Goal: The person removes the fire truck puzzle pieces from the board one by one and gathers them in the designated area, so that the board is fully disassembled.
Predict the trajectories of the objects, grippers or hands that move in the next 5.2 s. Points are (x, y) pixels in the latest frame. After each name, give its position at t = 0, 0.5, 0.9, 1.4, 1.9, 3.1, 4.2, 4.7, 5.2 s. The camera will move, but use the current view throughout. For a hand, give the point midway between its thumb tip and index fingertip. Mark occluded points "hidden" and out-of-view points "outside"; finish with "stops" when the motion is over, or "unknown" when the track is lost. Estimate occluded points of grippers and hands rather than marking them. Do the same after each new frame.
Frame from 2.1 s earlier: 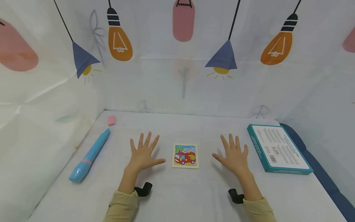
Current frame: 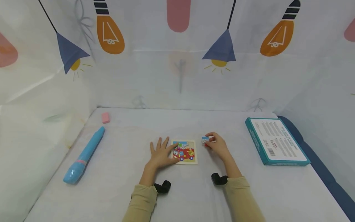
puzzle piece with sky and ladder: (205, 140) (223, 140) (232, 140) (239, 142) stops
puzzle piece with sky and green tab: (184, 145) (184, 145) (184, 145) (184, 145) (184, 145) (184, 145) (184, 144) (201, 138) (221, 142)
right hand: (207, 140) (225, 140) (236, 142) (245, 145) (245, 146) (203, 140) (187, 145) (206, 140) (226, 144)

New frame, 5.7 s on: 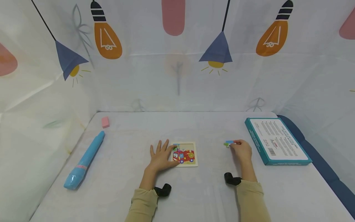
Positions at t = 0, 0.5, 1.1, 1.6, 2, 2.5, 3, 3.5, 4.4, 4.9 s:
puzzle piece with green tree: (177, 147) (177, 147) (177, 147) (177, 147) (177, 147) (177, 147) (177, 147) (174, 145) (202, 139) (215, 141)
right hand: (235, 145) (238, 146) (233, 141) (214, 139) (205, 141) (189, 145) (178, 151) (177, 148) (205, 139) (220, 142)

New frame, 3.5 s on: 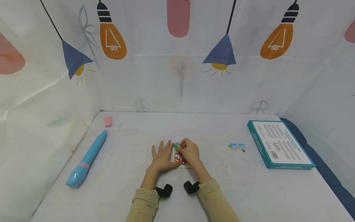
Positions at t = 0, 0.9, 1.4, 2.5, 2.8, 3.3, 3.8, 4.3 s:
puzzle piece with green tree: (176, 146) (204, 140) (218, 142) (225, 145) stops
right hand: (179, 149) (207, 141) (222, 144) (231, 146) (228, 143) (212, 143) (202, 147) (194, 157)

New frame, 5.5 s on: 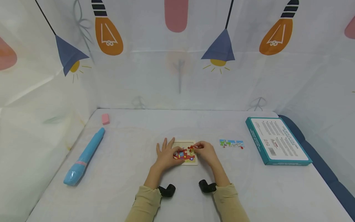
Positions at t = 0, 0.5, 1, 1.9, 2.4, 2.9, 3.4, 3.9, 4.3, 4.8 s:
red puzzle piece with yellow hose: (194, 149) (202, 145) (221, 145) (240, 149) (242, 151) stops
right hand: (195, 150) (204, 145) (225, 145) (246, 150) (248, 152) (246, 147) (222, 140) (203, 142) (190, 149) (182, 153)

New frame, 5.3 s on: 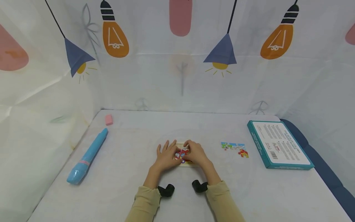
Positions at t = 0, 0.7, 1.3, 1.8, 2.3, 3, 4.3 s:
red puzzle piece with blue window: (185, 153) (202, 149) (229, 153) (236, 156) stops
right hand: (184, 154) (202, 147) (232, 152) (240, 156) (235, 151) (206, 145) (177, 156)

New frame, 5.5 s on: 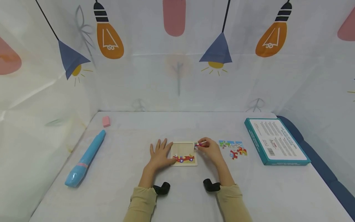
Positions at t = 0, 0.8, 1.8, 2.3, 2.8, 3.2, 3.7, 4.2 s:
puzzle piece with truck cab front: (197, 146) (220, 149) (223, 151) stops
puzzle piece with rear wheel: (191, 160) (191, 160) (191, 160) (191, 160) (191, 160) (191, 159) (208, 154) (235, 157)
right hand: (199, 146) (224, 150) (208, 150) (193, 161) (190, 162) (191, 160) (210, 154) (237, 155)

